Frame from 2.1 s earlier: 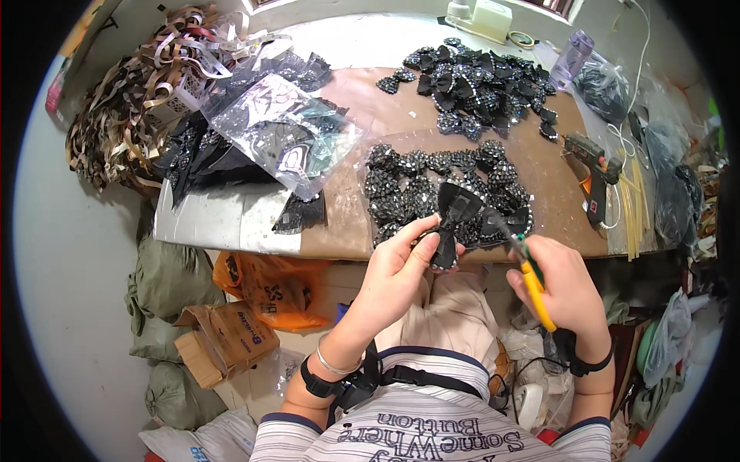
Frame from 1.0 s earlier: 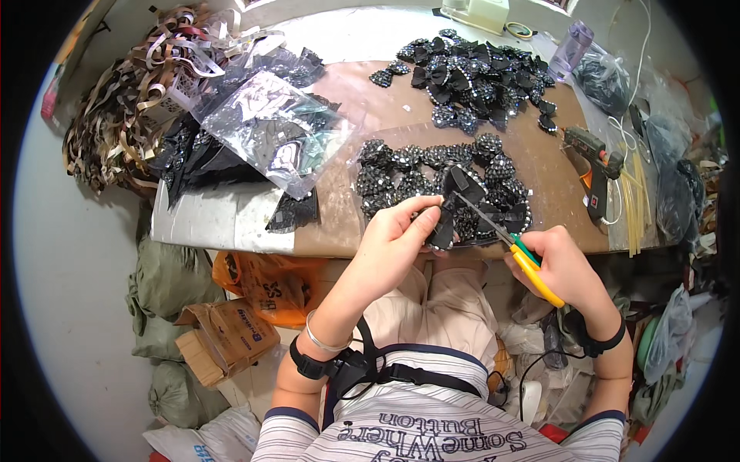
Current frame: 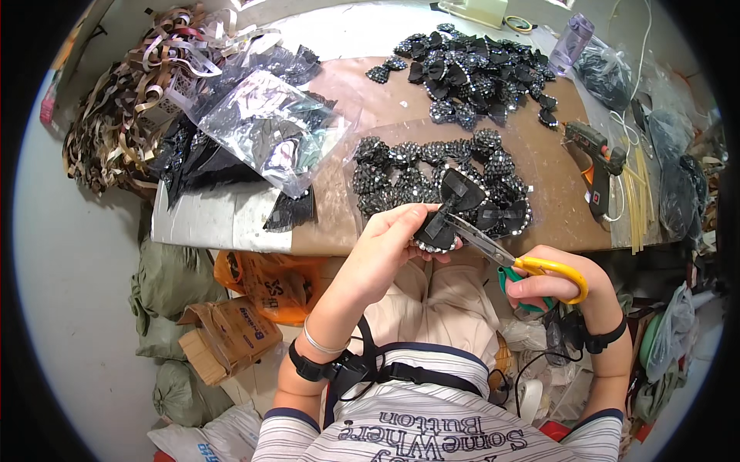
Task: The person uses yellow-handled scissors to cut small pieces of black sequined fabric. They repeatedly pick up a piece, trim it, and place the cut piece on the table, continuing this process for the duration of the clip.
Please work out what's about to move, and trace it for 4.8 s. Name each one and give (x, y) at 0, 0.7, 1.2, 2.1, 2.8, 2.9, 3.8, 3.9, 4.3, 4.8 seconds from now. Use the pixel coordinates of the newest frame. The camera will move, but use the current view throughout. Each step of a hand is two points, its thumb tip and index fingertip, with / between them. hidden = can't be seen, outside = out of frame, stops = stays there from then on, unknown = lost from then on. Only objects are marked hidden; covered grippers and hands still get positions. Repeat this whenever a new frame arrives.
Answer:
yellow and green handled scissors: (512, 262) (512, 250) (547, 242) (492, 251) (496, 270) (496, 270) (492, 277) (495, 273) (500, 273) (498, 268)
black sequined bow: hidden hidden hidden (428, 190) (450, 210) (448, 209) (440, 205) (441, 207) (442, 213) (445, 213)
left hand: (420, 206)/(447, 210) (428, 202)/(455, 201) (485, 67)/(467, 28) (422, 198)/(413, 168) (433, 216)/(438, 197) (433, 219)/(437, 199) (421, 204)/(433, 190) (422, 206)/(434, 193) (413, 207)/(437, 205) (412, 203)/(439, 207)
right hand: (512, 293)/(521, 304) (510, 282)/(526, 292) (537, 270)/(548, 288) (484, 282)/(482, 288) (497, 292)/(517, 288) (499, 293)/(516, 285) (488, 308)/(504, 313) (492, 307)/(506, 314) (493, 306)/(504, 318) (490, 298)/(508, 309)

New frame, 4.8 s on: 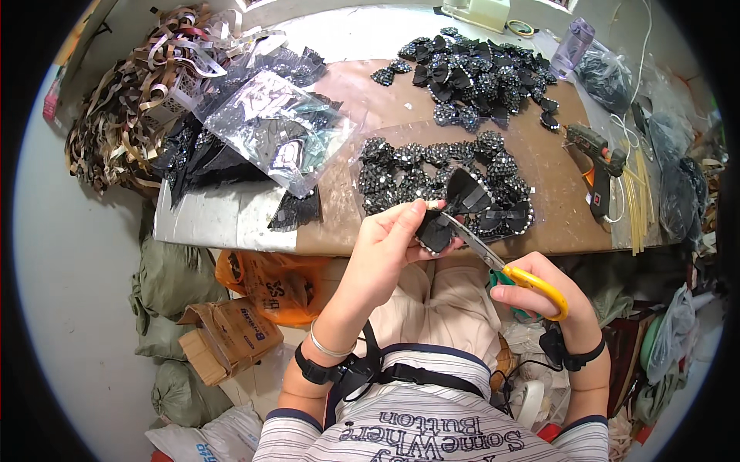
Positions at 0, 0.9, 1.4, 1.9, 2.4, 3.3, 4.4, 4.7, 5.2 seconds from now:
yellow and green handled scissors: (501, 266) (555, 270) (532, 289) (530, 294) (552, 243) (553, 219) (515, 253) (512, 255) (512, 246)
black sequined bow: (505, 215) (506, 221) (515, 215) (497, 234) (502, 257) (494, 230) (446, 198) (446, 208) (454, 216)
left hand: (418, 202)/(443, 206) (488, 238)/(493, 212) (501, 225)/(496, 207) (481, 246)/(482, 219) (472, 262)/(479, 243) (468, 238)/(458, 228) (436, 223)/(436, 189) (438, 227)/(439, 194) (443, 229)/(449, 205)
right hand: (494, 296)/(511, 307) (540, 293)/(536, 310) (519, 306)/(534, 312) (521, 313)/(536, 315) (510, 273)/(505, 247) (514, 248)/(502, 225) (514, 281)/(530, 261) (511, 283)/(527, 260) (511, 267)/(529, 250)

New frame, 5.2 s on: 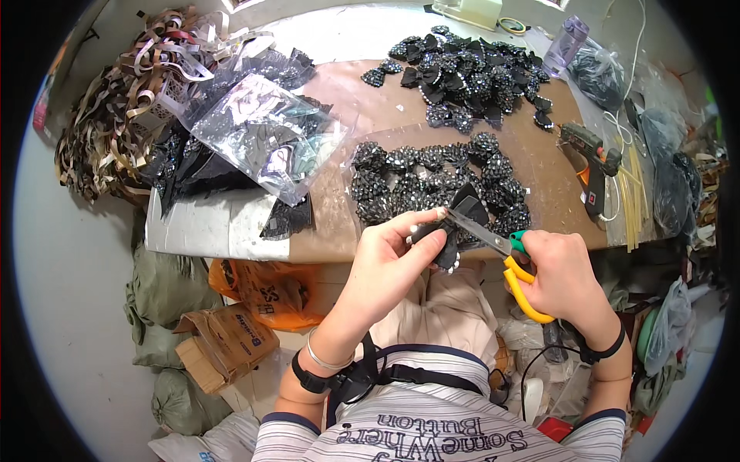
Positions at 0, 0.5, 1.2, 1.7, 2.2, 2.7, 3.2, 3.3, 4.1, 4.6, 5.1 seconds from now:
yellow and green handled scissors: (510, 251) (508, 263) (512, 264) (520, 264) (537, 244) (556, 256) (520, 277) (514, 277) (510, 275) (503, 287) (507, 283)
black sequined bow: (452, 225) (444, 206) (455, 215) (467, 213) (462, 70) hidden hidden hidden hidden hidden hidden
black sequined bow: (490, 157) (490, 157) (490, 157) (490, 157) (490, 157) (499, 164) (471, 227) (469, 229) (466, 234) (448, 219) (455, 217)
left hand: (440, 237)/(445, 212) (433, 224)/(434, 194) (442, 232)/(446, 204) (451, 225)/(458, 199) (455, 83)/(434, 73) (484, 168)/(505, 158) (471, 216)/(476, 193) (469, 223)/(471, 199) (456, 246)/(458, 218) (438, 228)/(442, 201) (434, 230)/(446, 204)
right hand: (509, 272)/(526, 255) (508, 291)/(522, 302) (513, 290)/(519, 307) (519, 287)/(532, 307) (533, 274)/(527, 291) (546, 281)/(536, 293) (513, 296)/(526, 296) (516, 295)/(533, 292) (509, 296)/(526, 281) (499, 313)/(514, 316) (501, 308)/(507, 321)

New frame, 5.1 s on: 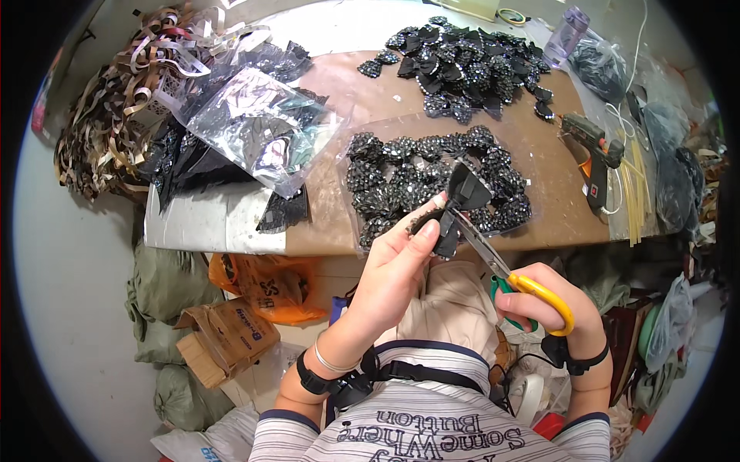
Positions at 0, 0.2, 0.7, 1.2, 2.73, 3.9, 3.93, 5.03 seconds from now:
yellow and green handled scissors: (506, 276) (508, 274) (506, 288) (542, 266) (551, 213) (549, 52) (543, 38) (538, 212)
black sequined bow: (452, 208) (458, 211) (470, 206) (447, 36) hidden hidden hidden hidden
black sequined bow: hidden hidden hidden hidden (488, 238) (498, 47) (493, 33) hidden
left hand: (430, 221)/(443, 195) (434, 227)/(447, 200) (433, 205)/(461, 199) (456, 68)/(431, 45) (463, 245)/(465, 225) (211, 100)/(213, 85) (210, 95)/(211, 81) (453, 244)/(453, 212)
right hand: (500, 303)/(507, 316) (502, 301)/(509, 314) (500, 311)/(515, 319) (532, 292)/(534, 305) (515, 237)/(519, 225) (530, 52)/(521, 60) (524, 34)/(515, 42) (498, 245)/(487, 213)

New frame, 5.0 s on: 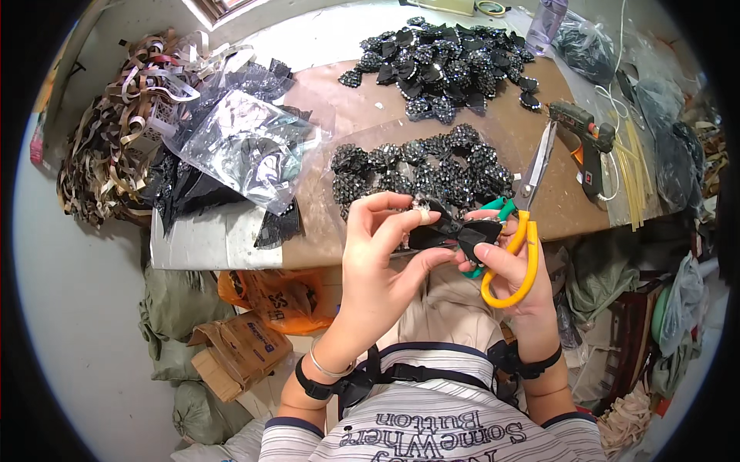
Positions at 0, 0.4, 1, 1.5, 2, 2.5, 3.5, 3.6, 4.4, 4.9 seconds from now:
yellow and green handled scissors: (521, 209) (525, 222) (527, 224) (514, 219) (518, 204) (482, 284) (484, 267) (486, 266) (497, 255) (497, 254)
black sequined bow: (454, 233) (454, 245) (455, 258) (451, 249) (447, 249) (407, 226) (422, 227) stops
left hand: (436, 249)/(431, 218) (433, 250)/(417, 243) (445, 261)/(438, 215) (441, 263)/(439, 226) (420, 244)/(438, 230) (371, 235)/(387, 209) (394, 242)/(406, 218) (396, 241)/(407, 218) (394, 239)/(414, 220) (392, 235)/(412, 214)
right hand: (482, 247)/(470, 215) (486, 259)/(472, 230) (488, 253)/(485, 234) (471, 246)/(488, 222) (473, 240)/(492, 217) (477, 305)/(493, 287) (484, 293)/(499, 266) (485, 292)/(500, 266) (499, 279)/(514, 256) (501, 270)/(516, 259)

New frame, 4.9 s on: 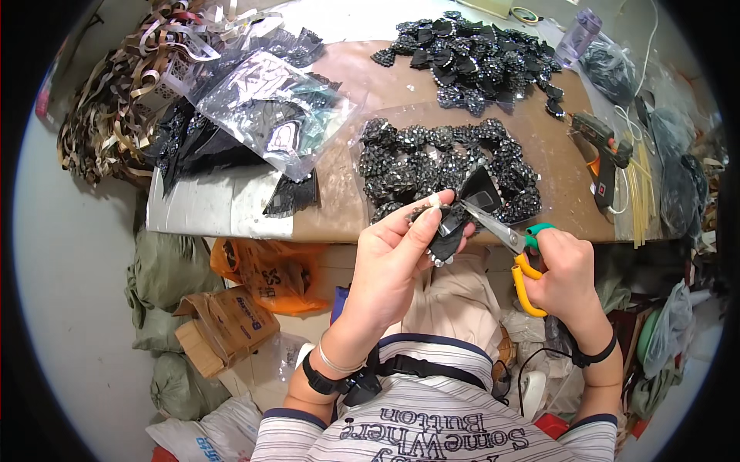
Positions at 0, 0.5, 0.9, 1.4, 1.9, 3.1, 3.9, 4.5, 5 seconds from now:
yellow and green handled scissors: (519, 246) (510, 275) (514, 267) (510, 266) (550, 243) (564, 212) (563, 221) (517, 255) (520, 248)
black sequined bow: (460, 209) (458, 196) (457, 202) (458, 202) (456, 8) hidden hidden hidden hidden
black sequined bow: hidden hidden hidden hidden hidden (510, 231) (466, 210) (459, 203) (465, 208)
left hand: (432, 210)/(449, 193) (424, 195)/(440, 182) (420, 201)/(445, 188) (427, 210)/(444, 190) (477, 46)/(435, 12) (489, 239)/(486, 224) (452, 217)/(437, 217) (447, 217)/(429, 220) (455, 225)/(437, 225)
right hand: (521, 263)/(538, 252) (506, 302)/(518, 309) (510, 296)/(515, 312) (502, 290)/(514, 306) (539, 274)/(539, 295) (534, 230)/(533, 215) (527, 244)/(524, 245) (519, 279)/(533, 260) (524, 268)/(540, 252)

